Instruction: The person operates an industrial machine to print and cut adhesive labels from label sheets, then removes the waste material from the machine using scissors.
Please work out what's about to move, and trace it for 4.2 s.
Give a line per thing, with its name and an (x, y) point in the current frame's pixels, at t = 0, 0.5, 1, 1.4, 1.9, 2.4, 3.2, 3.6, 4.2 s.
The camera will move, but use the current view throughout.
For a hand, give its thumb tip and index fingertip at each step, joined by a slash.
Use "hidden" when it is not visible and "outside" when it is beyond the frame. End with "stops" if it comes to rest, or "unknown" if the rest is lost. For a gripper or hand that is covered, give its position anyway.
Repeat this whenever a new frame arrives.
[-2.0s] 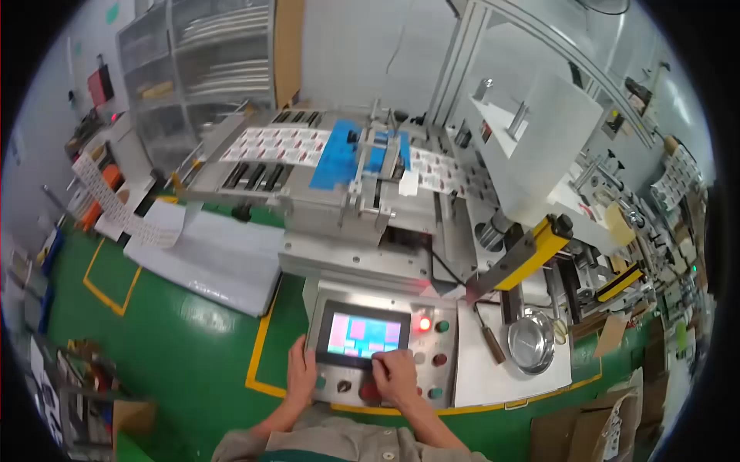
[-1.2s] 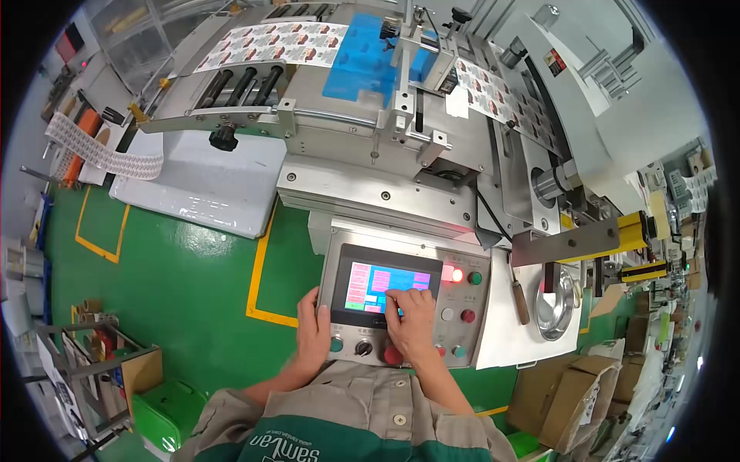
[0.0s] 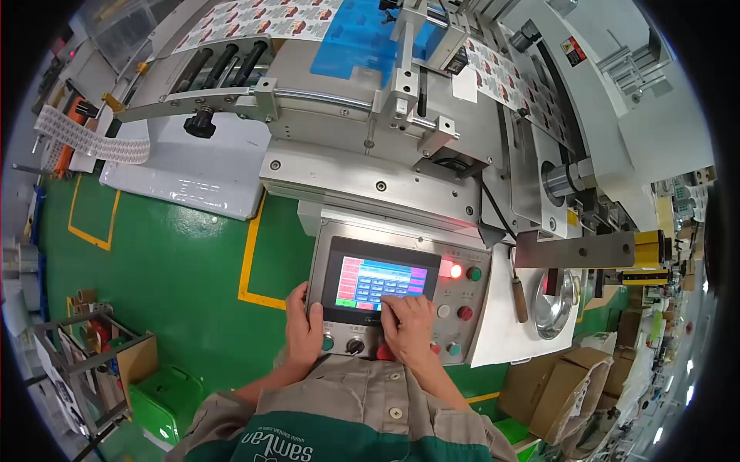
right hand: (387, 306)/(386, 300) (386, 298)/(384, 292) (384, 290)/(382, 286) (378, 311)/(375, 306) (372, 302)/(370, 297) (370, 298)/(367, 292) (402, 313)/(401, 307) (379, 315)/(377, 311) (382, 286)/(380, 281)

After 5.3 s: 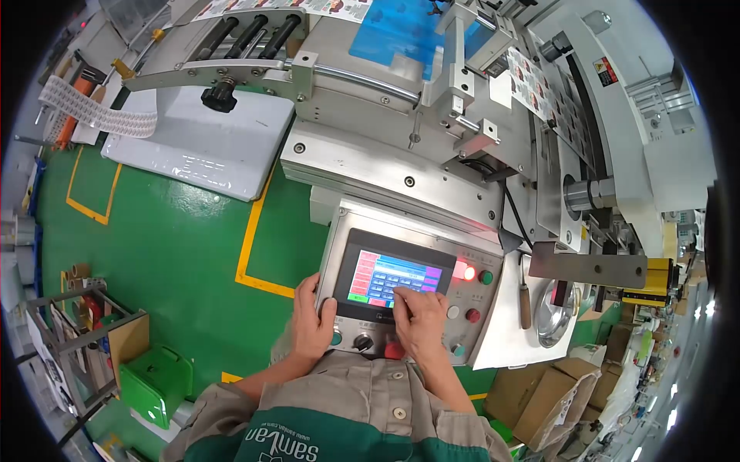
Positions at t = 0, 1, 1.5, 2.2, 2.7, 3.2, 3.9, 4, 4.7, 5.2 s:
printed label sheet strip: (295, 6) (295, 6) (295, 6) (295, 6) (295, 6) (295, 6) (295, 6) (295, 6) outside outside
left hand: (331, 301)/(317, 276) (330, 301)/(317, 276) (330, 301)/(317, 277) (331, 302)/(318, 277) (333, 304)/(318, 280) (332, 303)/(316, 281) (359, 180)/(373, 98) (393, 49)/outside (377, 37)/(368, 7) (337, 32)/(343, 5)
right hand: (400, 298)/(399, 291) (384, 305)/(381, 300) (384, 293)/(384, 287) (416, 313)/(415, 309) (416, 316)/(414, 311) (404, 330)/(404, 324) (456, 352)/(456, 348) (475, 354)/(475, 351) (542, 366)/(541, 365) (570, 360)/(574, 362)

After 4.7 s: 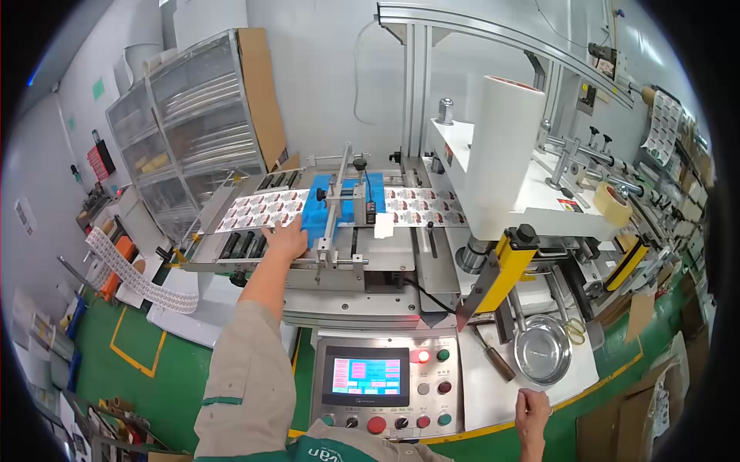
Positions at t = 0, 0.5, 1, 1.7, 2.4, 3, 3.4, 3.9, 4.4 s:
right hand: (525, 395)/(523, 394) (597, 378)/(605, 376) (584, 362)/(589, 350) (592, 349)/(597, 349) (591, 349)/(596, 352) (595, 346)/(605, 344) (591, 355)/(599, 349) (591, 355)/(598, 354) (593, 352)/(596, 360)

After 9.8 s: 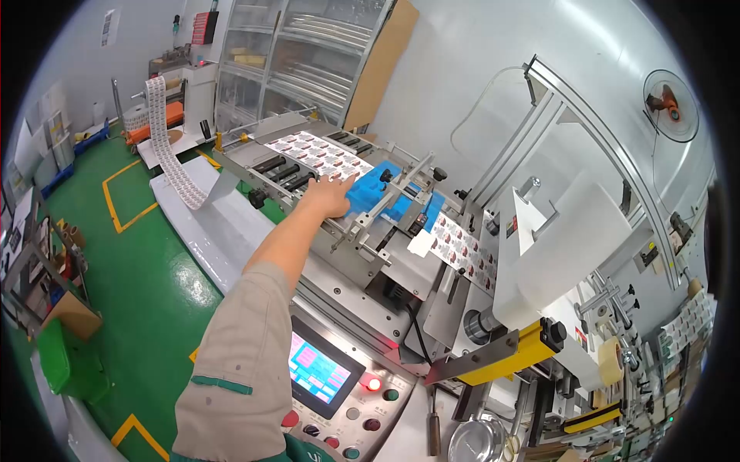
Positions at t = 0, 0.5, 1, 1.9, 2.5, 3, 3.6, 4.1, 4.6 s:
printed label sheet strip: hidden hidden (323, 154) (597, 360) stops

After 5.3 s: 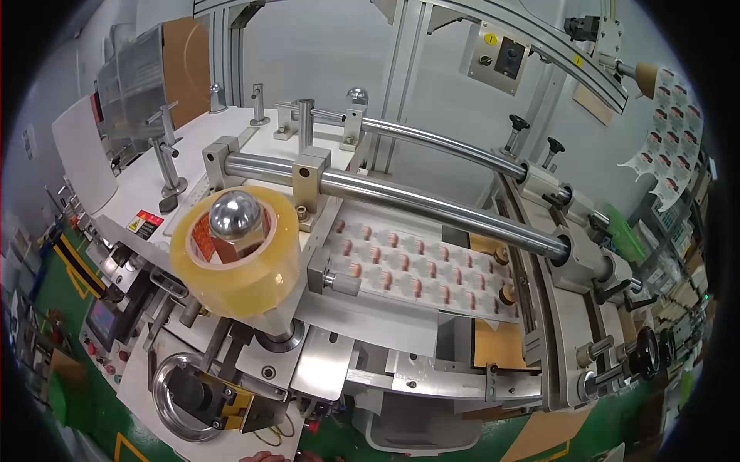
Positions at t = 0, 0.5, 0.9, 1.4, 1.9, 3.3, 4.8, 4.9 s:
left hand: outside/(286, 461) outside/(286, 461) outside outside/(285, 461) (283, 460)/outside outside/(282, 458) outside outside

